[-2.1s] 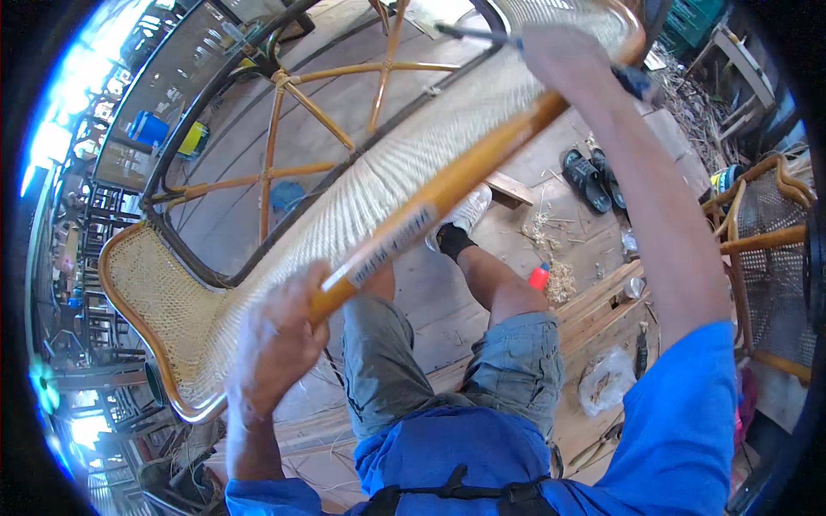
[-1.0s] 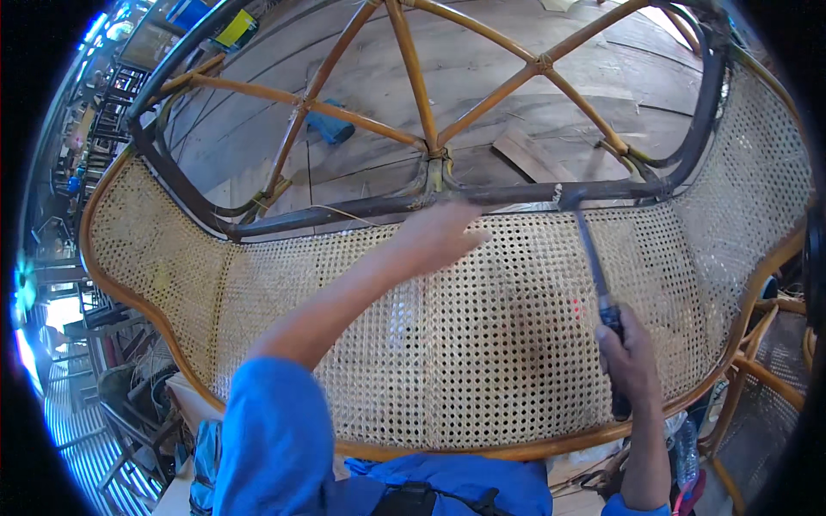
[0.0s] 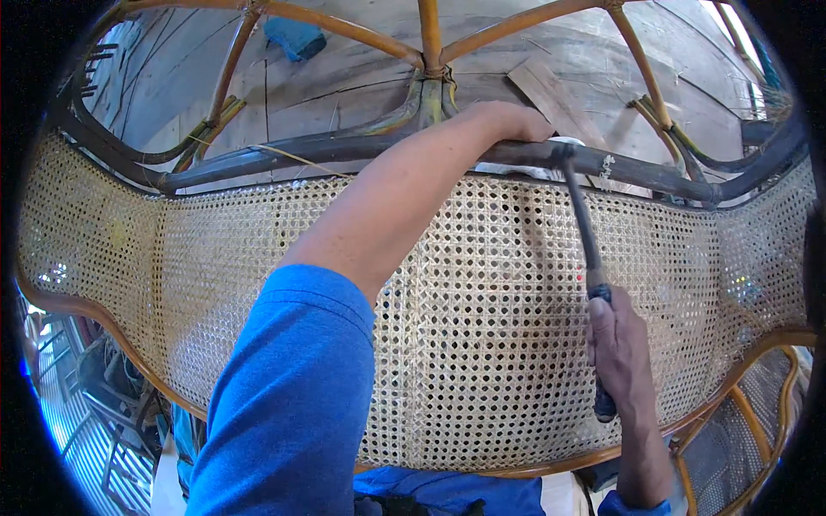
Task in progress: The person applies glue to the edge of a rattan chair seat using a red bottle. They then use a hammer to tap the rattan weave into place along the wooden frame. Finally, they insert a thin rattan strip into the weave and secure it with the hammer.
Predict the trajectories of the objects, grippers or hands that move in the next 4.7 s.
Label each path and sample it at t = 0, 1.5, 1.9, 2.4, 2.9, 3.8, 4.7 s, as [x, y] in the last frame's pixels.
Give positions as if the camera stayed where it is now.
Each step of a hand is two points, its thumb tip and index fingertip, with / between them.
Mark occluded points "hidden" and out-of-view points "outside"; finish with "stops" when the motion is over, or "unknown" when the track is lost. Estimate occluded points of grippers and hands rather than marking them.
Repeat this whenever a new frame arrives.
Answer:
hammer with dark handle: [595, 275] [594, 270] [588, 275] [585, 273] [578, 279] [569, 277] [561, 273]
left hand: [545, 135]/[539, 140] [518, 306]/[509, 236] [518, 304]/[509, 236] stops
right hand: [595, 303]/[594, 299] [584, 291]/[587, 288] [580, 297]/[584, 296] [577, 291]/[581, 292] [570, 290]/[578, 291] [563, 287]/[568, 288] [554, 285]/[562, 288]

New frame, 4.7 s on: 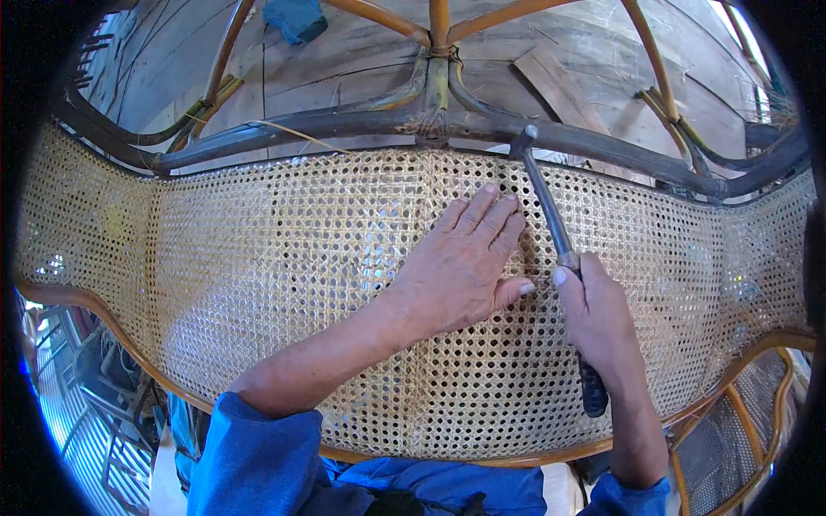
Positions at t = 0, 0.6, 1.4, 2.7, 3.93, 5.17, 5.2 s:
hammer with dark handle: [568, 258] [572, 250] [563, 249] [548, 258] [541, 249] stops
left hand: [526, 283]/[515, 212] [499, 262]/[483, 194] stops
right hand: [562, 271]/[568, 273] [563, 266]/[565, 262] [552, 265]/[556, 266] [541, 265]/[547, 265] [534, 261]/[545, 264] stops

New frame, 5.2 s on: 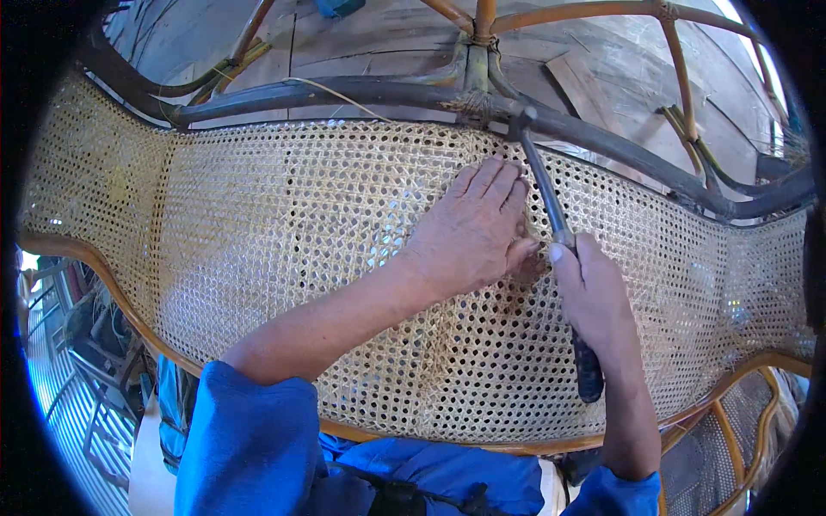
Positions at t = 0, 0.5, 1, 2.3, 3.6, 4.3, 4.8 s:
hammer with dark handle: [563, 239] [562, 232] [560, 242] [558, 217] [534, 226] [524, 224] [533, 216]
left hand: [530, 245]/[520, 178] [504, 225]/[511, 183] [502, 225]/[513, 184] [494, 232]/[484, 180] stops
right hand: [556, 249]/[561, 256] [554, 246]/[559, 252] [550, 250]/[556, 254] [547, 230]/[547, 238] [526, 236]/[537, 241] [516, 236]/[532, 243] [524, 229]/[531, 238]

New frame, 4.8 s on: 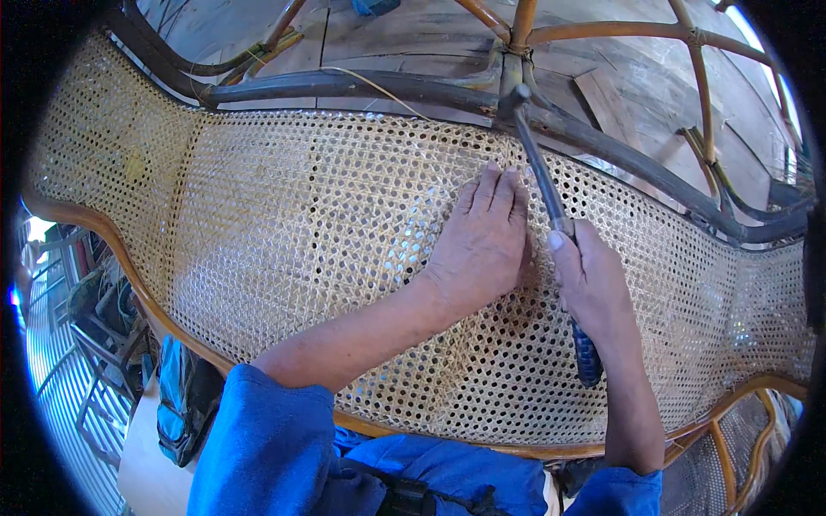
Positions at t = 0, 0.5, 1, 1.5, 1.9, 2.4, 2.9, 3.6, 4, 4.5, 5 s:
hammer with dark handle: [561, 224] [557, 215] [546, 218] [554, 207] [566, 195] [550, 197] [553, 196] [542, 195] [542, 189] [536, 172] [535, 191]
right hand: [553, 236]/[557, 246] [549, 226]/[558, 236] [540, 225]/[552, 237] [544, 220]/[554, 234] [564, 207]/[573, 205] [549, 209]/[553, 181] [552, 206]/[556, 179] [548, 201]/[549, 176] [542, 198]/[544, 176] [532, 185]/[533, 164] [538, 206]/[549, 199]

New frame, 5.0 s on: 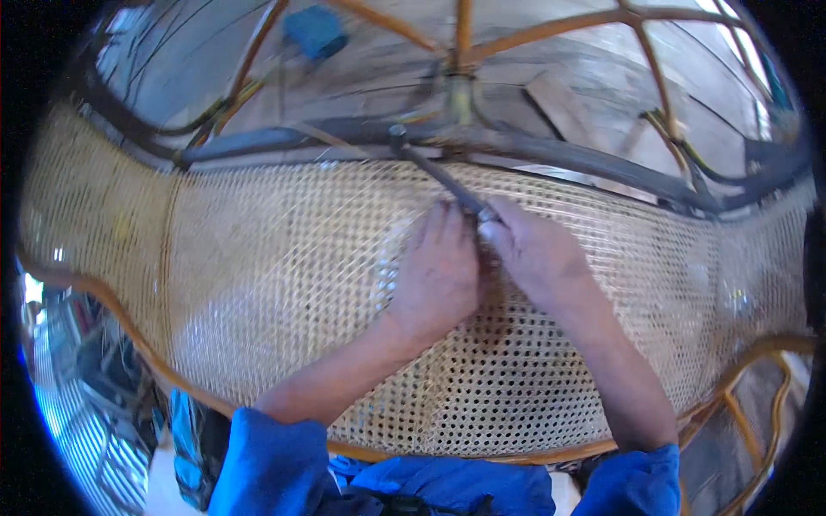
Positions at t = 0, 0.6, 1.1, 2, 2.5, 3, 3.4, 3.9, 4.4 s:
rattan bench with woven cane back: [449, 206] [427, 206] stops
hammer with dark handle: [484, 214] [672, 308] [709, 291] [693, 290] [685, 293] [678, 293] [671, 291] [663, 295] [663, 292]
left hand: [478, 260]/[468, 215] [558, 143]/[531, 138] [571, 131]/[532, 138] [569, 129]/[531, 134] [571, 130]/[532, 135] [571, 130]/[532, 133] [569, 129]/[532, 133] [595, 142]/[563, 139] [609, 139]/[568, 137]
right hand: [489, 229]/[500, 219] [661, 325]/[672, 310] [702, 299]/[710, 289] [685, 299]/[692, 289] [678, 299]/[685, 287] [672, 299]/[678, 289] [663, 301]/[669, 290] [656, 307]/[663, 292] [657, 304]/[664, 288]

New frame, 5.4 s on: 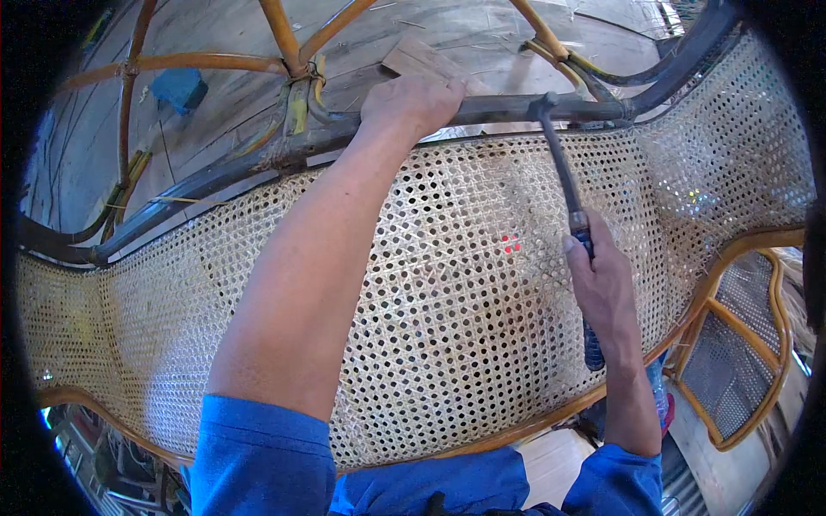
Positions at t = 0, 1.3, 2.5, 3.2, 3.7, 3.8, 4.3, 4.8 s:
hammer with dark handle: [578, 222] [566, 227] [560, 228] [556, 230] [555, 242] [553, 237] [543, 228] [539, 233]
left hand: [458, 81]/[426, 91] [456, 81]/[434, 87] [456, 84]/[430, 89] [449, 83]/[431, 89] [479, 195]/[468, 157] [470, 192]/[452, 150] [468, 192]/[449, 149] [474, 217]/[447, 165]
right hand: [570, 239]/[577, 222] [559, 246]/[566, 224] [552, 249]/[558, 225] [547, 254]/[551, 231] [549, 261]/[556, 238] [547, 257]/[554, 234] [536, 246]/[542, 231] [533, 254]/[538, 233]

